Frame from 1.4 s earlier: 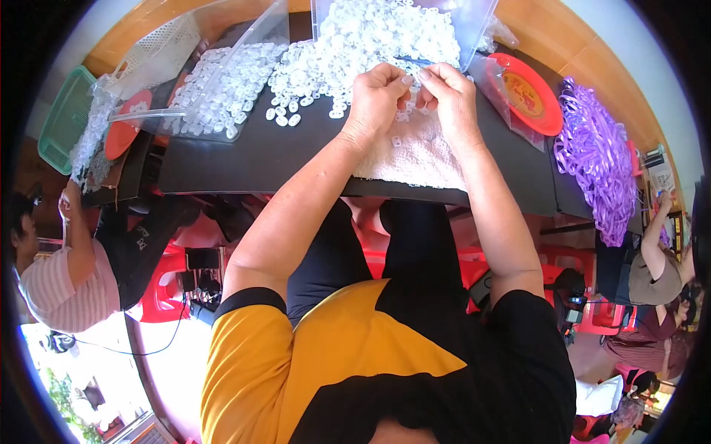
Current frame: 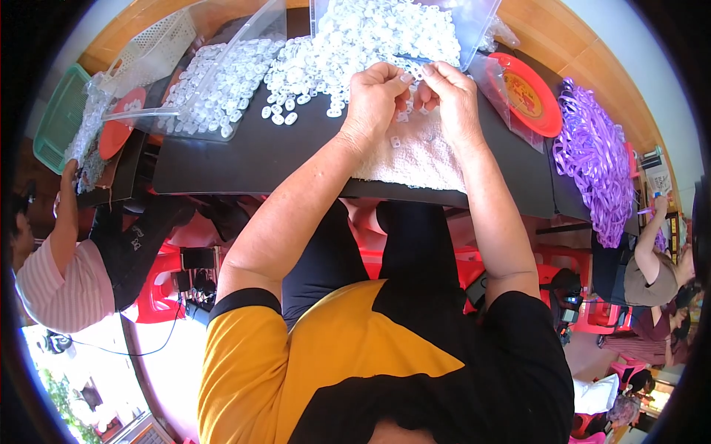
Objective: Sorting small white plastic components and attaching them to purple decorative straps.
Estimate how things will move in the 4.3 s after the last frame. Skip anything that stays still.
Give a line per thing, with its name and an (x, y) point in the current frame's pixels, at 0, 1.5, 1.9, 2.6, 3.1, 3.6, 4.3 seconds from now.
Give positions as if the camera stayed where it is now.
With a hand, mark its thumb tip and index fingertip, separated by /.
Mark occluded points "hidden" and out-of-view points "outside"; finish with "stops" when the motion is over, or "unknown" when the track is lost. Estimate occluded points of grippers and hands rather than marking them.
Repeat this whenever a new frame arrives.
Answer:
small white plastic component: (417, 74) (460, 91) (494, 137) stops
right hand: (425, 68)/(421, 85) (465, 86)/(463, 96) (495, 134)/(502, 136) (500, 138)/(505, 137) (496, 137)/(504, 137) (495, 135)/(501, 134) (490, 134)/(500, 140)

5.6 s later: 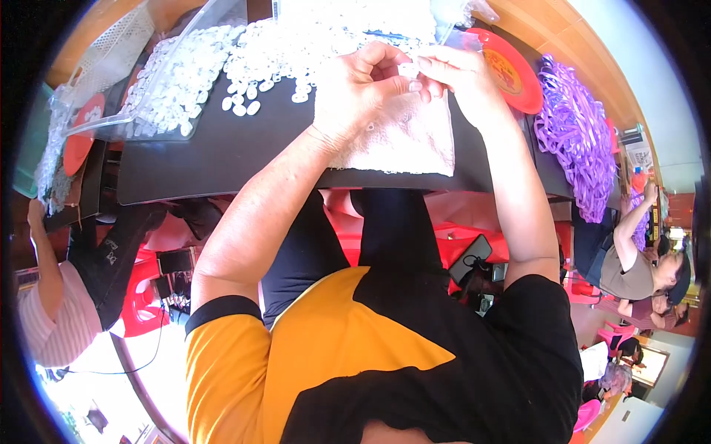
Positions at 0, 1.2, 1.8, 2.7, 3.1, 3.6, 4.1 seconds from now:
left hand: (407, 81)/(406, 65) (343, 36)/(344, 37) (406, 111)/(404, 99) (403, 80)/(400, 70) (405, 85)/(402, 81) (410, 87)/(407, 77) (404, 89)/(404, 82)
right hand: (421, 62)/(413, 67) outside (419, 78)/(414, 74) (416, 76)/(411, 82) (420, 79)/(414, 89) (427, 84)/(419, 84) (426, 85)/(418, 90)

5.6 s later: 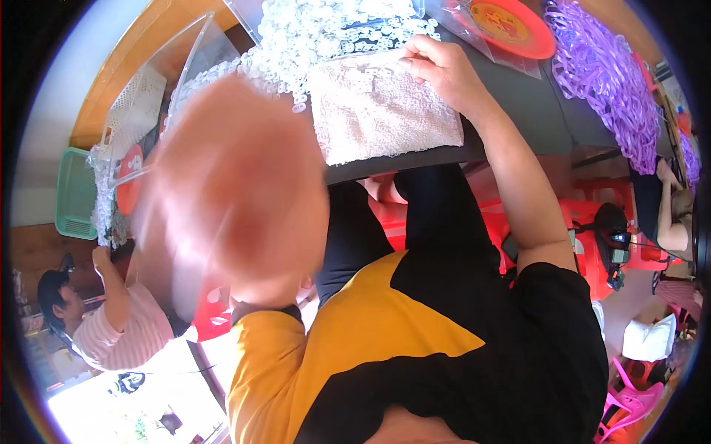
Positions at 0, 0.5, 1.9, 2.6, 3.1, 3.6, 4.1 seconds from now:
left hand: (318, 123)/(324, 128) (452, 442)/(440, 413) (393, 68)/(390, 64) (376, 62)/(371, 60) (365, 61)/(362, 59) (362, 62)/(360, 60) (356, 65)/(353, 63)
right hand: (405, 65)/(408, 62) (397, 59)/(402, 60) (403, 63)/(401, 64) (416, 45)/(416, 40) (418, 55)/(413, 52) (499, 11)/(491, 6) (480, 14)/(465, 10)

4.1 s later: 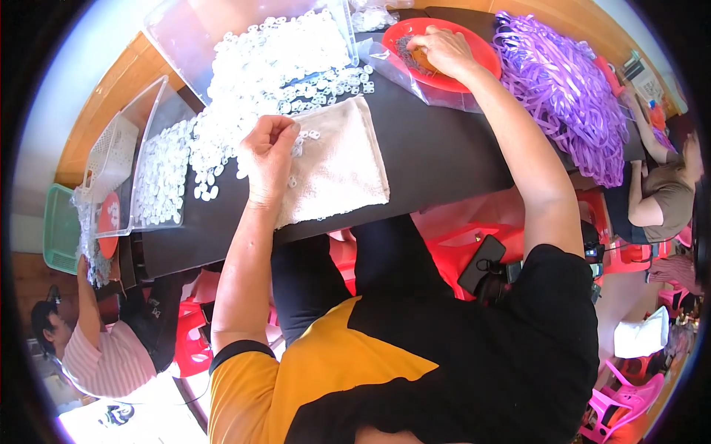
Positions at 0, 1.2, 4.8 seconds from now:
right hand: (427, 50)/(412, 48) (443, 67)/(441, 67) (464, 111)/(459, 107)

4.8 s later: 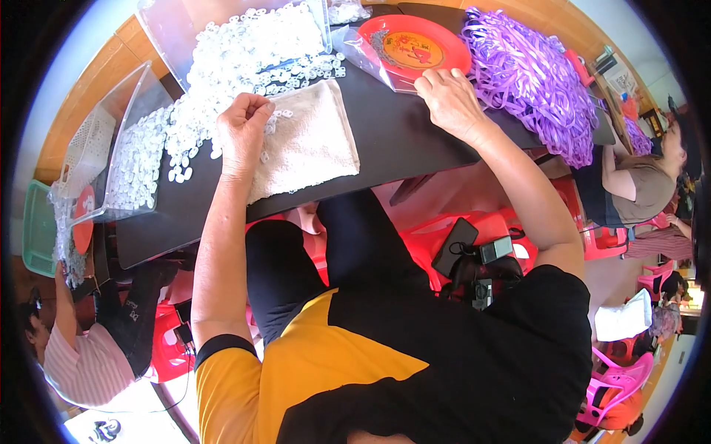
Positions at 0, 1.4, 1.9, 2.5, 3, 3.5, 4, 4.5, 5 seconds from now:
red plate with yellow center: (413, 49) (416, 47) (421, 48) (427, 45) (387, 59) (363, 60) (344, 62) (342, 62) (350, 61)
thin wooden stick: (408, 83) (412, 102) stops
left hand: (269, 106)/(267, 106) (270, 106)/(268, 106) (272, 106)/(270, 105) (270, 107)/(269, 105) (267, 105)/(264, 105) (259, 106)/(254, 103) (240, 109)/(244, 106) stops
right hand: (431, 95)/(426, 90) (462, 61)/(464, 66) (453, 51)/(454, 57) (471, 64)/(463, 67) (441, 77)/(438, 68) (412, 79)/(410, 66) (390, 88)/(389, 73) (386, 82)/(387, 69) (396, 81)/(394, 64)

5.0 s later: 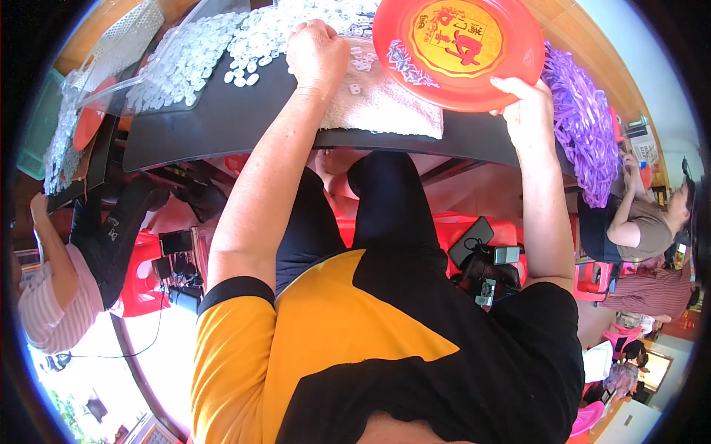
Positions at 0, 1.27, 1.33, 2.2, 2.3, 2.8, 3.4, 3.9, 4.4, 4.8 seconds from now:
red plate with yellow center: (459, 42) (456, 42) (459, 39) (466, 33) (470, 31) (474, 32) (483, 28) (485, 30) (487, 34) (478, 40)
right hand: (499, 77)/(498, 63) (499, 74)/(498, 60) (501, 73)/(500, 60) (504, 66)/(503, 54) (505, 64)/(505, 52) (507, 64)/(509, 50) (510, 61)/(515, 49) (511, 62)/(514, 50) (513, 67)/(517, 55) (508, 77)/(511, 63)

